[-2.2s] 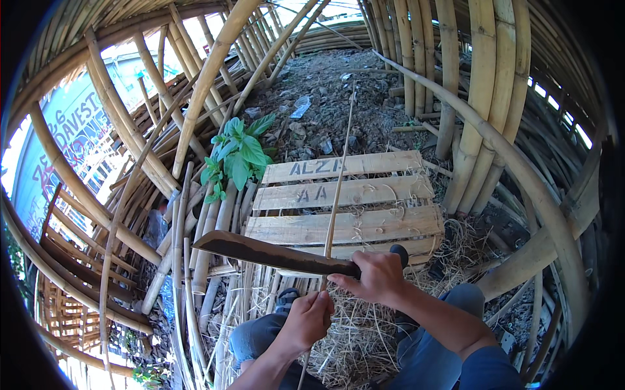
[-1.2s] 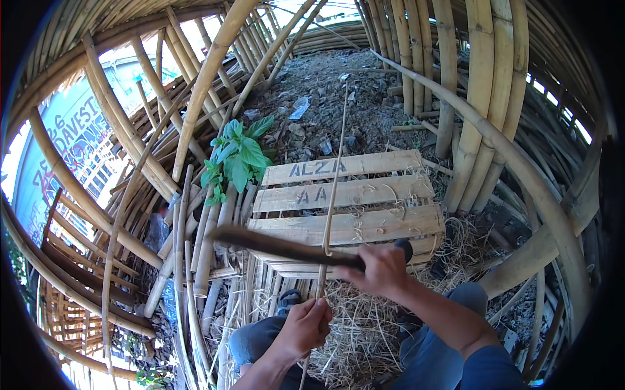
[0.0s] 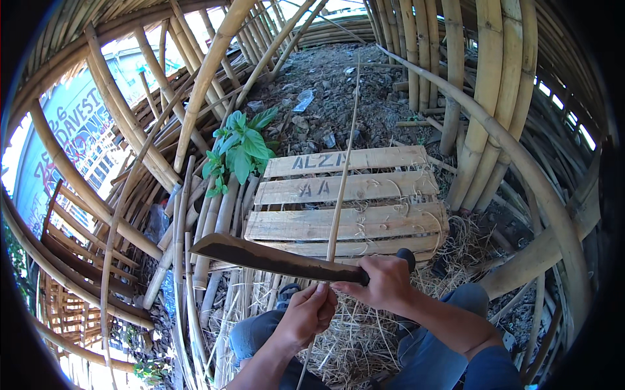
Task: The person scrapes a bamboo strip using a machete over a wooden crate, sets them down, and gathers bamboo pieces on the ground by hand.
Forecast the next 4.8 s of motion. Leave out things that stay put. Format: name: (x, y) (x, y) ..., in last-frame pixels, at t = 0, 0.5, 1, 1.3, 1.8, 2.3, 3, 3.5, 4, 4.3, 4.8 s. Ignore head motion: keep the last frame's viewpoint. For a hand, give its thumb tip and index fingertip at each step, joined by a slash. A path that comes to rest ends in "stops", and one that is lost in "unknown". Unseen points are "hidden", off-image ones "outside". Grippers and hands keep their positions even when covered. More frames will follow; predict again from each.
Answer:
dark-handled machete: (301, 266) (299, 272) (301, 271) (308, 257) (301, 267) (314, 242) (320, 235) (321, 233) (328, 225) (332, 223) (354, 188)
long thin bamboo strip: (337, 216) (339, 218) (335, 218) (332, 218) (336, 218) (345, 216) (345, 214) (345, 212) (352, 210) (356, 209) (357, 214)
left hand: (321, 283)/(333, 300) (324, 283)/(327, 305) (323, 283)/(327, 305) (320, 280)/(324, 302) (322, 286)/(325, 308) (326, 289)/(329, 312) (324, 290)/(330, 315) (323, 293)/(329, 317) (325, 297)/(329, 321) (326, 299)/(330, 322) (326, 302)/(328, 326)
right hand: (336, 290)/(364, 273) (339, 288)/(369, 273) (340, 284)/(368, 271) (341, 274)/(368, 266) (340, 281)/(368, 269) (347, 268)/(373, 261) (346, 263)/(372, 261) (351, 257)/(375, 252) (356, 249)/(379, 248) (358, 247)/(383, 246) (370, 216)/(392, 225)

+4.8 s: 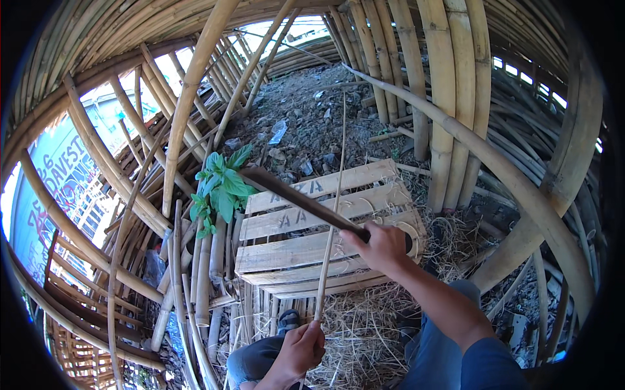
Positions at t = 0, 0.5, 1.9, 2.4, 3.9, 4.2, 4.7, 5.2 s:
dark-handled machete: (324, 214) (325, 223) (345, 193) (339, 200) (342, 169) (288, 251) (282, 280) (283, 291)
long thin bamboo strip: (330, 237) (332, 241) (339, 241) (340, 240) (303, 252) (342, 247) (332, 240) (330, 244)
left hand: (315, 322)/(321, 343) (323, 330)/(328, 332) (316, 344)/(321, 333) (318, 347)/(322, 339) (287, 343)/(296, 346) (322, 338)/(335, 341) (327, 294)/(335, 296) (325, 299)/(336, 304)
right hand: (344, 237)/(368, 241) (346, 248)/(369, 251) (354, 222)/(378, 227) (360, 222)/(383, 225) (368, 215)/(371, 237) (327, 288)/(344, 291) (325, 304)/(344, 293) (326, 303)/(353, 288)

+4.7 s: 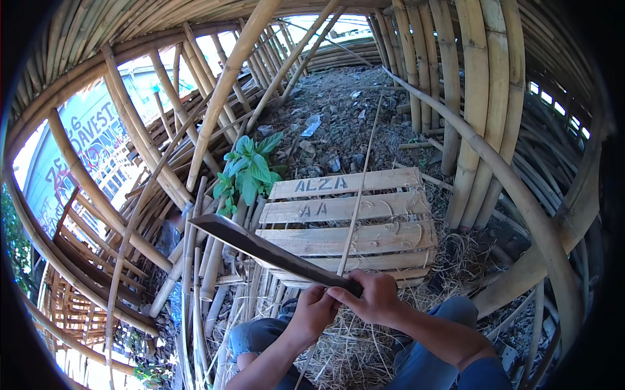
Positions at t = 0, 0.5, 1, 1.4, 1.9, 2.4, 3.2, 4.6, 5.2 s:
dark-handled machete: (296, 264) (294, 274) (298, 279) (313, 262) (333, 240) (332, 241) (320, 253) (437, 149) (397, 176)
long thin bamboo strip: (351, 234) (348, 238) (345, 236) (333, 233) (344, 229) (345, 230) (345, 237) (338, 236) (361, 248)
left hand: (336, 285)/(343, 288) (333, 289)/(342, 297) (327, 291)/(334, 306) (316, 294)/(322, 310) (320, 303)/(325, 320) (317, 308)/(323, 323) (314, 313)/(319, 329) (293, 323)/(300, 341) (300, 335)/(301, 355)
right hand: (331, 293)/(352, 288) (333, 293)/(361, 283) (335, 293)/(366, 279) (346, 282)/(374, 274) (363, 259)/(386, 250) (362, 261)/(385, 262) (352, 272)/(377, 266) (446, 190)/(447, 212) (411, 203)/(426, 212)

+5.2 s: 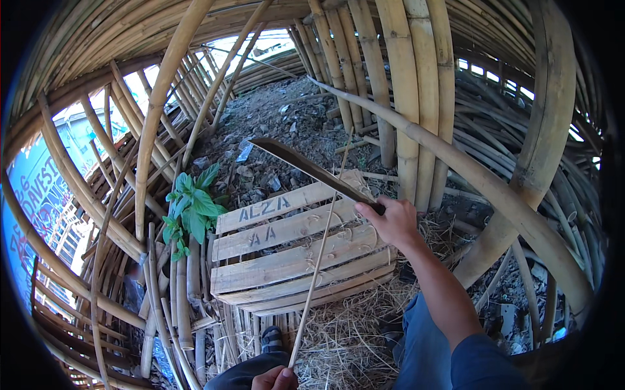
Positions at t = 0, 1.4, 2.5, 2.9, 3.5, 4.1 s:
dark-handled machete: (337, 184) (261, 311) (258, 300) (261, 300) (265, 304) (287, 265)
long thin bamboo strip: (317, 265) (270, 266) (300, 258) (305, 255) (304, 257) (294, 253)
left hand: (286, 365)/(296, 383) (278, 336)/(291, 334) (299, 319)/(306, 321) (300, 320)/(305, 323) (297, 323)/(306, 324) (287, 333)/(297, 333)
right hand: (358, 208)/(375, 212) (295, 324)/(321, 307) (300, 316)/(326, 299) (304, 312)/(332, 295) (305, 313)/(332, 292) (320, 279)/(346, 267)

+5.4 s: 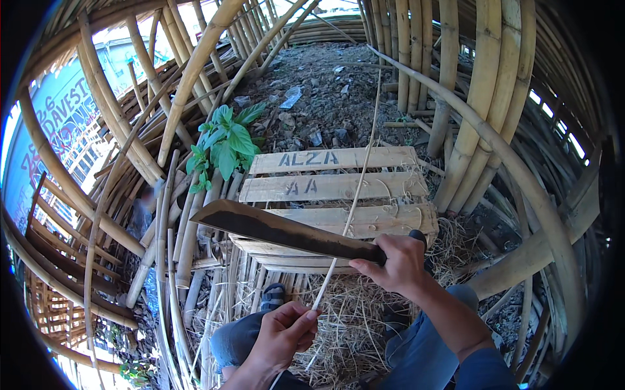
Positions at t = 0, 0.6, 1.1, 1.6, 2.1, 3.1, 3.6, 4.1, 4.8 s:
dark-handled machete: (312, 239) (318, 236) (330, 226) (333, 220) (353, 196) (358, 179) (411, 141) (390, 167) (360, 208)
long thin bamboo strip: (350, 217) (347, 220) (339, 215) (331, 235) (338, 226) (349, 227) (360, 238) (334, 241) (320, 251)
left hand: (311, 312)/(318, 314) (308, 313)/(315, 316) (300, 319)/(307, 322) (297, 320)/(305, 321) (299, 320)/(299, 327) (305, 325)/(306, 330) (309, 337)/(311, 342) (299, 322)/(301, 330) (279, 341)/(281, 346)
right hand: (351, 265)/(382, 255) (356, 258)/(385, 244) (367, 250)/(391, 246) (367, 244)/(392, 239) (382, 224)/(406, 225) (380, 218)/(400, 223) (428, 178)/(435, 199) (409, 194)/(421, 214) (379, 226)/(400, 229)

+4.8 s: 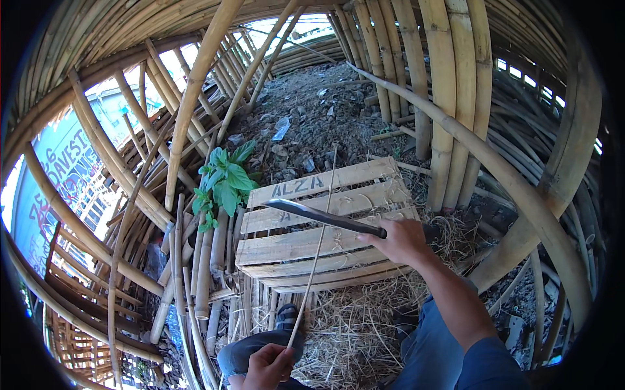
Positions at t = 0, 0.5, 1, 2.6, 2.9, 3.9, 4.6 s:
dark-handled machete: (344, 223) (372, 194) (347, 212) (353, 206) (384, 165) (368, 176) (376, 193)
long thin bamboo strip: (314, 266) (318, 289) (311, 277) (309, 281) (274, 279) (291, 285) (277, 260)
left hand: (287, 350)/(290, 355) (278, 375)/(281, 381) (278, 372)/(281, 378) outside outside outside (271, 310)/(283, 309)
right hand: (362, 236)/(386, 235) (384, 209)/(404, 216) (367, 226)/(388, 230) (370, 221)/(390, 218) (398, 190)/(412, 203) (384, 201)/(398, 217) (378, 212)/(385, 232)

